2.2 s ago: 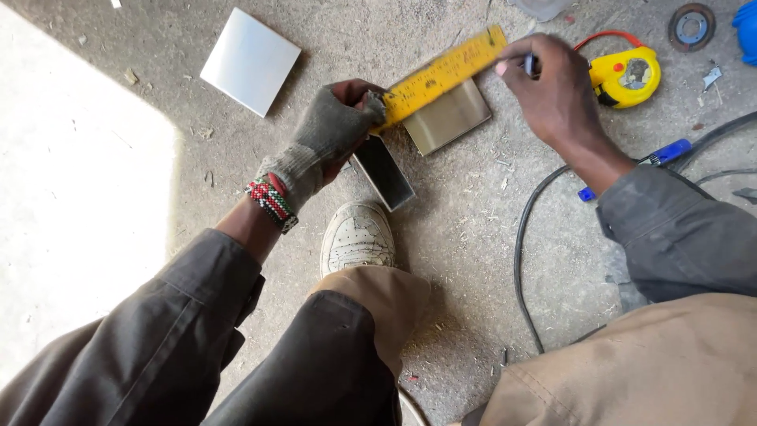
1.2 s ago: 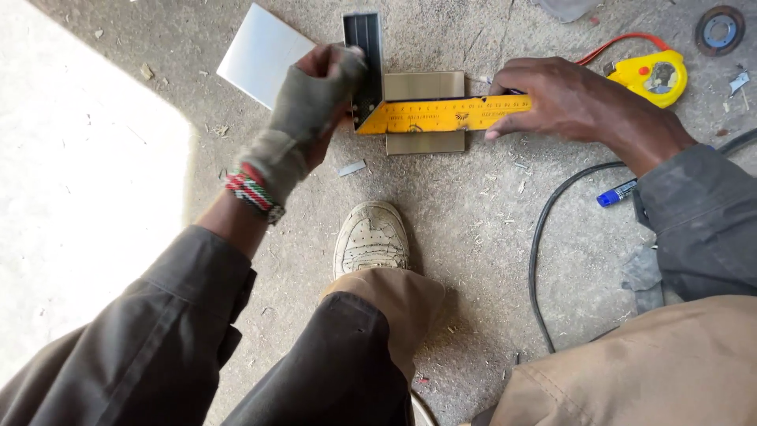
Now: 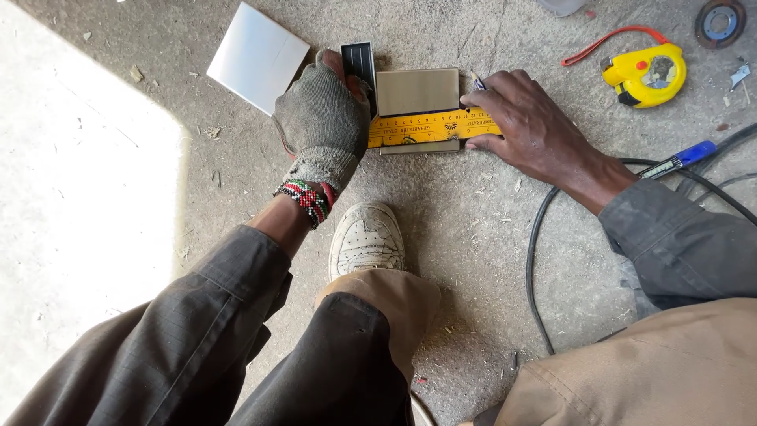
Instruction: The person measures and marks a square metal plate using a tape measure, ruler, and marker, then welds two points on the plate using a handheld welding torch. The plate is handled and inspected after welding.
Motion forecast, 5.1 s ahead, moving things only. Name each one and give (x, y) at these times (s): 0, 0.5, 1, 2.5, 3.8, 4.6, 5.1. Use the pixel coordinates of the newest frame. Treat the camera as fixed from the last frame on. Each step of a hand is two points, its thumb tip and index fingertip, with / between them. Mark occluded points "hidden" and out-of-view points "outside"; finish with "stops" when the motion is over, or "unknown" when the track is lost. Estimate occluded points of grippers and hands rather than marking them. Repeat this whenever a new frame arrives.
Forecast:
yellow try square ruler with black handle: (416, 129) (419, 127) (424, 119) (426, 114) stops
short blue marking pen: (478, 83) (484, 74) (487, 53) (476, 56) stops
left hand: (345, 78)/(339, 78) (373, 75)/(327, 40) (371, 69)/(333, 36) (379, 58)/(339, 18) (374, 60)/(346, 36) stops
right hand: (474, 149)/(470, 103) (474, 149)/(471, 90) (471, 116)/(469, 62) (482, 90)/(458, 60) (479, 92)/(461, 60) (454, 129)/(455, 61) (454, 134)/(457, 61)

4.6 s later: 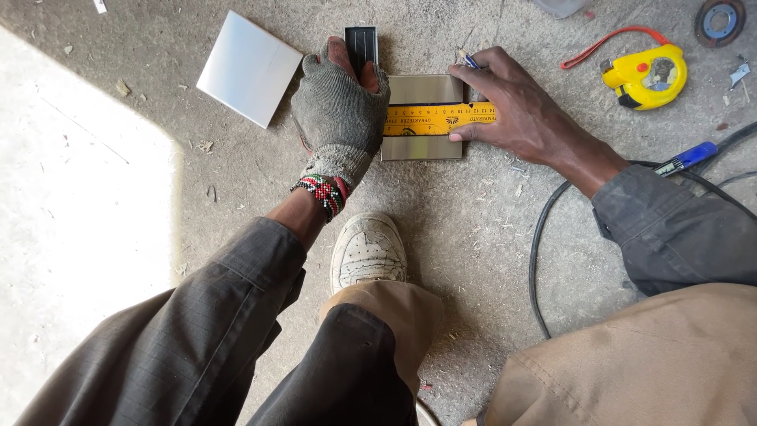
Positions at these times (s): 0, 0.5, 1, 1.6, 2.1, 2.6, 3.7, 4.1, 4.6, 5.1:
yellow try square ruler with black handle: (422, 121) (422, 121) (422, 121) (422, 121) (422, 121) (421, 121) (423, 122) (423, 137) (425, 147) (427, 148)
short blue marking pen: (470, 62) (471, 63) (472, 61) (504, 50) (447, 85) (445, 89) (482, 78) (489, 88) stops
left hand: (368, 67)/(336, 42) (368, 68)/(336, 41) (366, 67)/(338, 42) (368, 66)/(334, 37) (369, 68)/(333, 35) (369, 66)/(331, 34) (370, 67)/(333, 37) (371, 85)/(332, 55) (370, 98)/(335, 72) (371, 102)/(335, 75)
right hand: (452, 138)/(451, 68) (452, 143)/(452, 68) (488, 103)/(454, 66) (485, 68)/(483, 43) (439, 84)/(431, 93) (432, 96)/(425, 102) (464, 86)/(460, 88) (473, 101)/(463, 87) (466, 111)/(460, 91) (468, 110)/(459, 92)

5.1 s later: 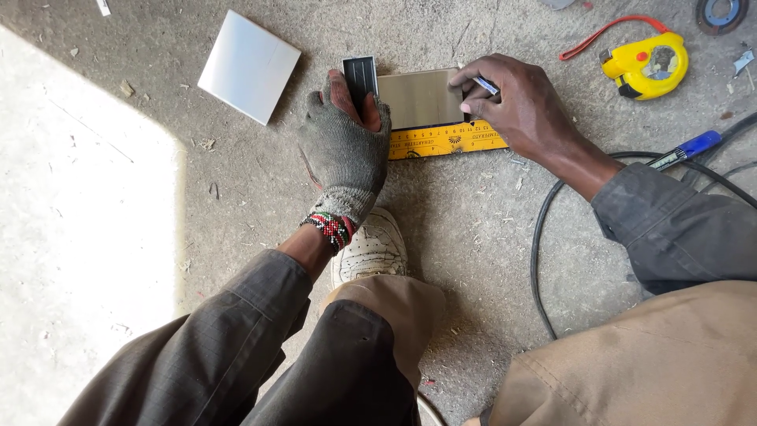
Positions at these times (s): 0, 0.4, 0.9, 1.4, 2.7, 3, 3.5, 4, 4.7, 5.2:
yellow try square ruler with black handle: (425, 142) (425, 145) (424, 142) (426, 142) (427, 145) (421, 145) (425, 141) (409, 191) stops
square steel plate with scribed lines: (420, 109) (420, 109) (420, 109) (420, 109) (417, 107) (417, 107) (417, 107) (417, 107) (505, 62) (607, 92)
short blue marking pen: (486, 85) (487, 86) (486, 85) (486, 86) (442, 113) (424, 122) (500, 92) (525, 120) hidden hidden
left hand: (369, 97)/(332, 70) (371, 99)/(332, 72) (370, 97)/(331, 72) (372, 97)/(331, 71) (372, 99)/(331, 72) (372, 96)/(333, 71) (372, 100)/(336, 78) (408, 149)/(359, 76) (498, 140)/outside (632, 89)/(626, 62)
right hand: (464, 103)/(456, 84) (465, 103)/(456, 84) (464, 105)/(455, 86) (466, 98)/(456, 83) (431, 124)/(431, 118) (420, 134)/(412, 122) (477, 101)/(470, 98) (507, 128)/(493, 126) (594, 105)/(562, 73) outside/(736, 32)

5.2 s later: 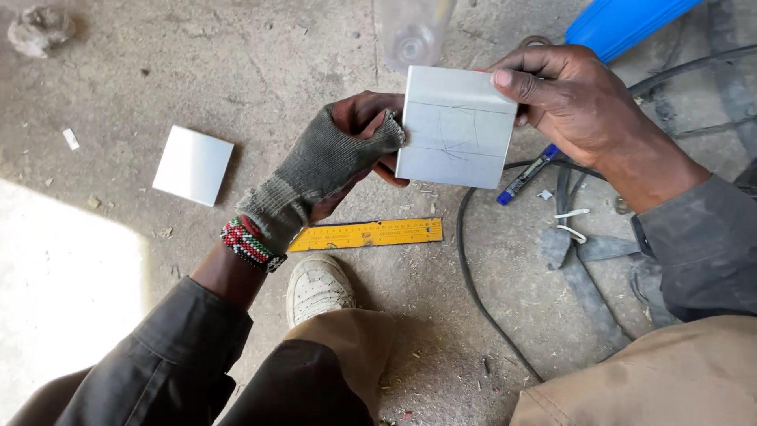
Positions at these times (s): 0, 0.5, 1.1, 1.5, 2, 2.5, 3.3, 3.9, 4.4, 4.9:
square steel plate with scribed lines: (457, 128) (533, 131) (622, 102) (687, 66) outside outside outside outside outside outside
left hand: (404, 127)/(417, 110) (499, 123)/(510, 116) (632, 81)/(638, 68) outside outside outside outside outside outside unknown
right hand: (510, 84)/(490, 77) (629, 92)/(601, 73) outside unknown

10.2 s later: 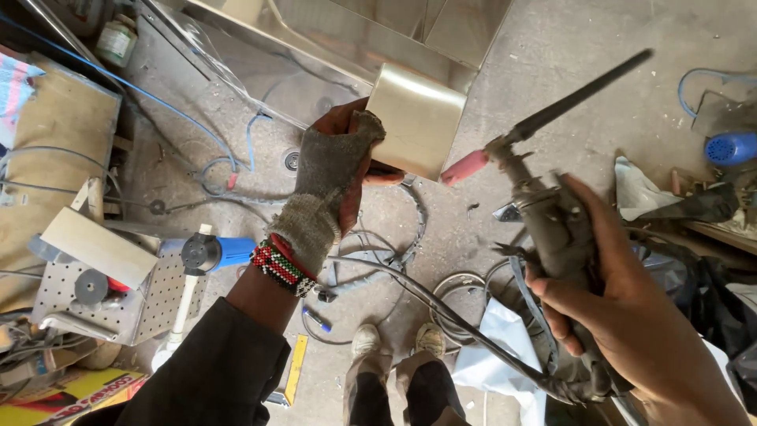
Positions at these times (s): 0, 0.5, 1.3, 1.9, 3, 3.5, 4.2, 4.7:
square steel plate with scribed lines: (413, 122) (401, 123) (378, 135) (369, 129) (369, 121) stops
welding torch with pink nozzle: (550, 225) (508, 184) (497, 184) (518, 177) (465, 165) (461, 167) stops
left hand: (375, 122)/(383, 98) (362, 125)/(380, 109) (335, 134)/(351, 117) (327, 130)/(344, 113) (327, 127)/(333, 136) (331, 124)/(337, 133) stops
right hand: (539, 288)/(566, 169) (495, 206)/(542, 133) (476, 215)/(532, 140) (491, 206)/(560, 135) (439, 196)/(507, 114) (431, 202)/(500, 118) (425, 202)/(485, 119) (427, 202)/(496, 121)

